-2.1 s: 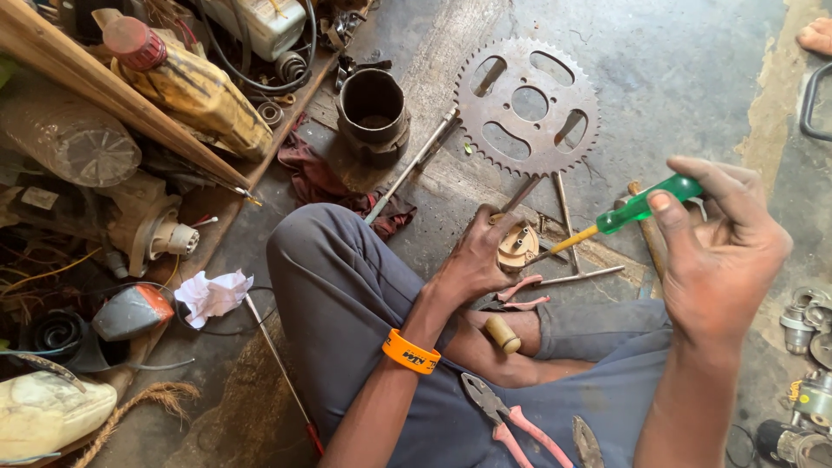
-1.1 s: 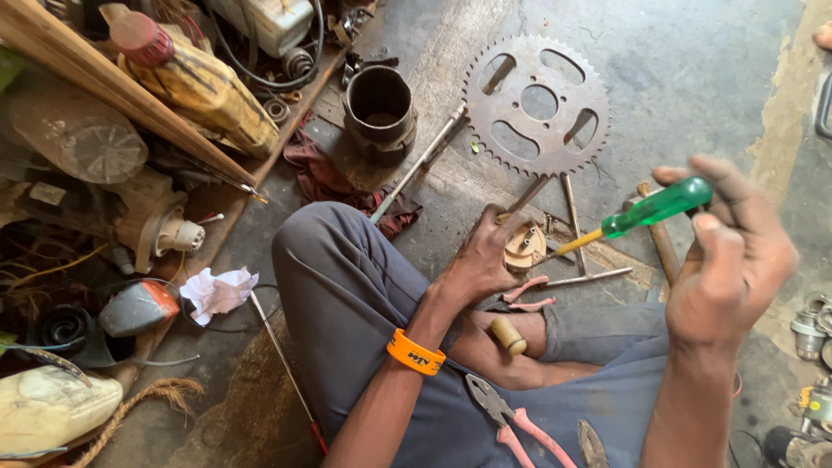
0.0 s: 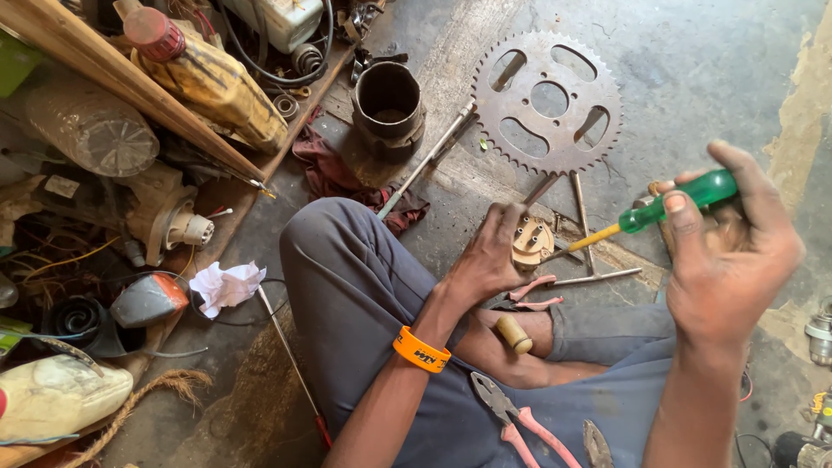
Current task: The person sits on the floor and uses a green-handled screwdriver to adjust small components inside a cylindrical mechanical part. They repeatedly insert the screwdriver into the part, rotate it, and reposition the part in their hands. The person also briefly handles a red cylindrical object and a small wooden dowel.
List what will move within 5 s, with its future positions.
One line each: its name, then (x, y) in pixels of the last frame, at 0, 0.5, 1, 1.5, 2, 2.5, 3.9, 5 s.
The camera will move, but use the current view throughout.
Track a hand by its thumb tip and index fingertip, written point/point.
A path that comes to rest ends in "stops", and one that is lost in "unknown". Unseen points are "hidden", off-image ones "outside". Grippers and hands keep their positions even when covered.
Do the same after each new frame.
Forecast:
green-handled screwdriver: (627, 224) (641, 217) (638, 198) (628, 198) (625, 198) (629, 202) (634, 213) (632, 214)
beige cylindrical mechanical part: (530, 243) (532, 244) (509, 232) (525, 242) (530, 243) (532, 246) stops
left hand: (549, 282)/(524, 201) (554, 280)/(540, 222) (513, 258)/(501, 202) (512, 266)/(515, 212) (508, 267)/(528, 220) (551, 285)/(530, 220) (547, 284)/(536, 224) (548, 285)/(539, 224)
right hand: (673, 192)/(713, 146) (687, 183)/(728, 139) (682, 179)/(729, 139) (654, 160)/(721, 127) (668, 171)/(700, 109) (676, 184)/(712, 123) (692, 179)/(718, 140) (685, 177)/(710, 142)

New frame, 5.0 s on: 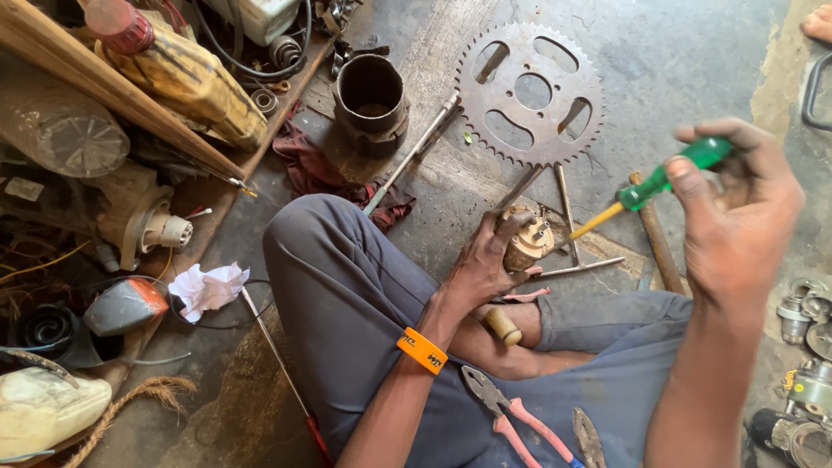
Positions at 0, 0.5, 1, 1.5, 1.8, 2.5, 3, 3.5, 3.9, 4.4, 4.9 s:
green-handled screwdriver: (625, 202) (632, 201) (630, 205) (630, 200) (633, 207) (649, 220) (640, 218) (632, 205) stops
right hand: (678, 164)/(702, 129) (674, 158)/(702, 127) (671, 160)/(707, 116) (692, 181)/(715, 131) (685, 167)/(711, 132) (706, 190)/(736, 160) (688, 178)/(727, 146) (679, 177)/(718, 130) (681, 172)/(710, 136) (706, 183)/(729, 141) (698, 175)/(717, 140)

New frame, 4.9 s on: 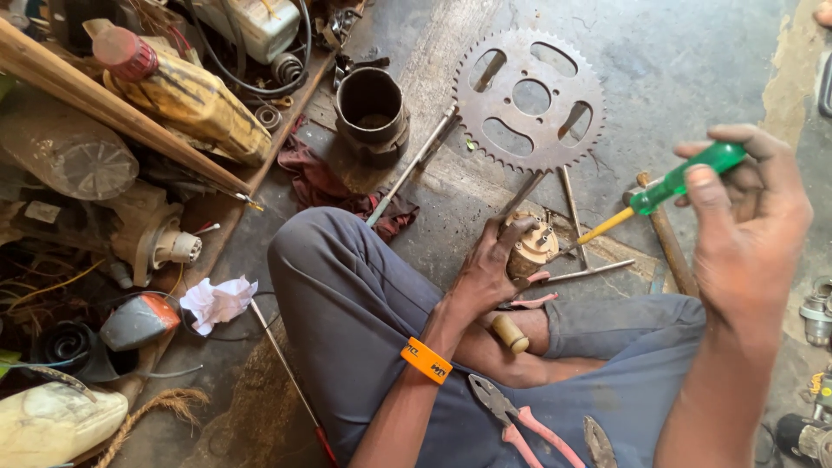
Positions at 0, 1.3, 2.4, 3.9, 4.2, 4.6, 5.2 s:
green-handled screwdriver: (637, 207) (649, 218) (638, 206) outside outside outside outside
beige cylindrical mechanical part: (532, 248) (532, 251) (537, 250) (563, 353) (566, 360) (565, 359) (564, 353)
left hand: (545, 280)/(532, 221) (546, 280)/(533, 222) (550, 278)/(543, 225) (537, 372)/(590, 354) (539, 355)/(582, 364) (540, 364)/(581, 362) (545, 364)/(572, 355)
right hand: (700, 176)/(719, 138) (705, 164)/(734, 128) (706, 154)/(716, 154) outside outside outside outside

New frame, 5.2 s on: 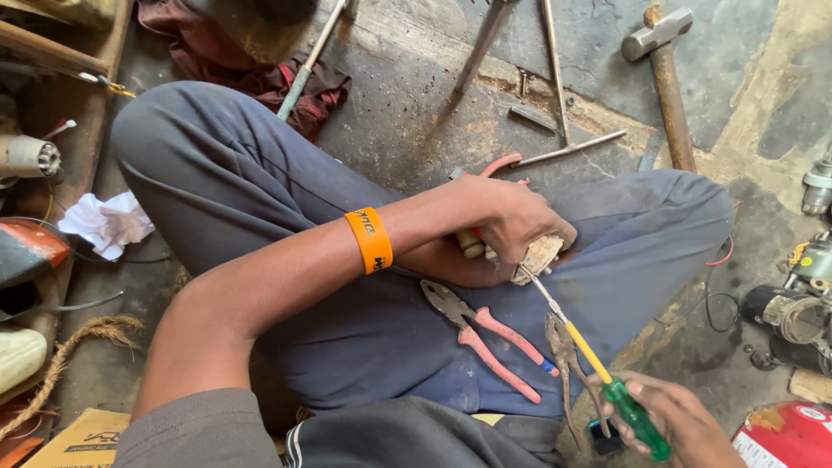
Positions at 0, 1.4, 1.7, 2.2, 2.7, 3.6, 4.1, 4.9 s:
green-handled screwdriver: (603, 374) (623, 354) (616, 354) (588, 349) (603, 350) (586, 297) (592, 299) (630, 317)
beige cylindrical mechanical part: (534, 255) (545, 252) (537, 253) (541, 252) (541, 249) (545, 243) (549, 246) (541, 241)
left hand: (511, 272)/(544, 255) (526, 259)/(557, 248) (521, 261)/(553, 252) (521, 273)/(555, 249) (515, 262)/(547, 243) (525, 278)/(557, 237) (533, 274)/(558, 249) (520, 273)/(549, 233)
right hand: (635, 383)/(608, 380) (651, 391)/(652, 372) (655, 377)/(646, 367) (595, 357)/(582, 362) (591, 334)/(579, 341) (547, 271)/(557, 264) (553, 277)/(556, 274) (603, 301)/(598, 263)

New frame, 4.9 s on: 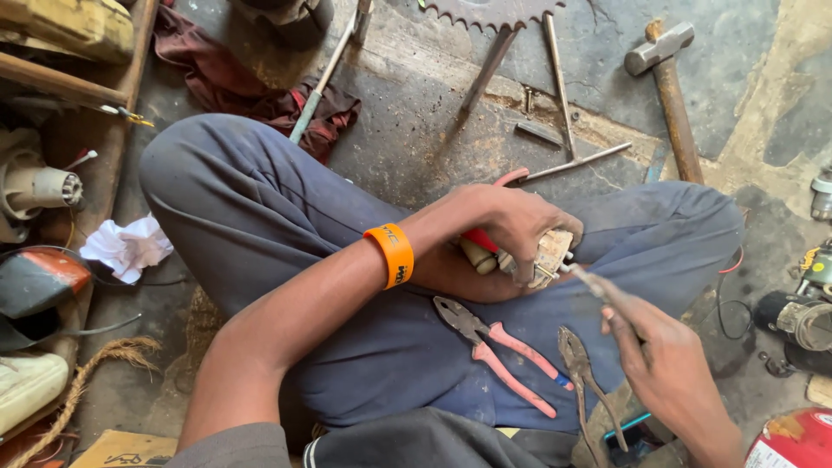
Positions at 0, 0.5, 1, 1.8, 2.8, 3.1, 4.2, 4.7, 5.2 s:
green-handled screwdriver: (637, 331) (634, 343) (638, 347) (635, 348) (636, 350) (639, 343) (654, 340) (653, 341) (608, 315)
left hand: (527, 287)/(555, 246) (513, 300)/(571, 254) (518, 290)/(571, 259) (553, 298)/(588, 254) (516, 288)/(577, 249) (532, 294)/(587, 250) (528, 289)/(563, 256) (527, 293)/(565, 251) (536, 291)/(568, 252)
right hand: (610, 315)/(605, 276) (599, 329)/(590, 291) (597, 324)/(596, 297) (598, 323)/(596, 299) (601, 325)/(597, 301) (608, 328)/(604, 308) (610, 329)/(599, 291) (610, 328)/(604, 299) (566, 290)/(571, 284)

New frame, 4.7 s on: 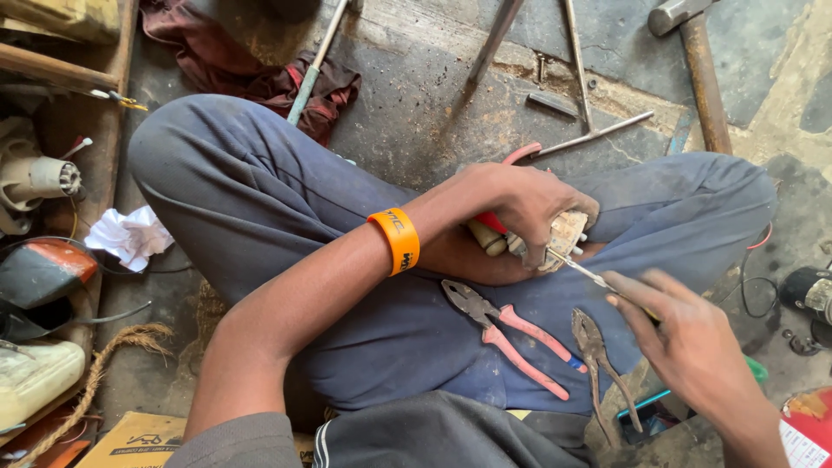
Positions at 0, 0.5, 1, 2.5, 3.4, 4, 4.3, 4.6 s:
green-handled screwdriver: (662, 319) (615, 293) (618, 286) (588, 298) (623, 274) (635, 272) (631, 269) (576, 245)
beige cylindrical mechanical part: (559, 238) (561, 242) (561, 241) (505, 203) stops
left hand: (529, 274)/(569, 230) (539, 272)/(572, 230) (534, 270)/(558, 247) (479, 234)/(533, 191) (479, 238)/(541, 183) (482, 239)/(539, 192) stops
right hand: (617, 307)/(610, 277) (570, 269)/(576, 262) (570, 273)/(573, 271) (595, 317)/(588, 278) (612, 287)/(603, 251) (611, 280)/(620, 255) (575, 260)/(582, 244) (523, 229)/(528, 220)

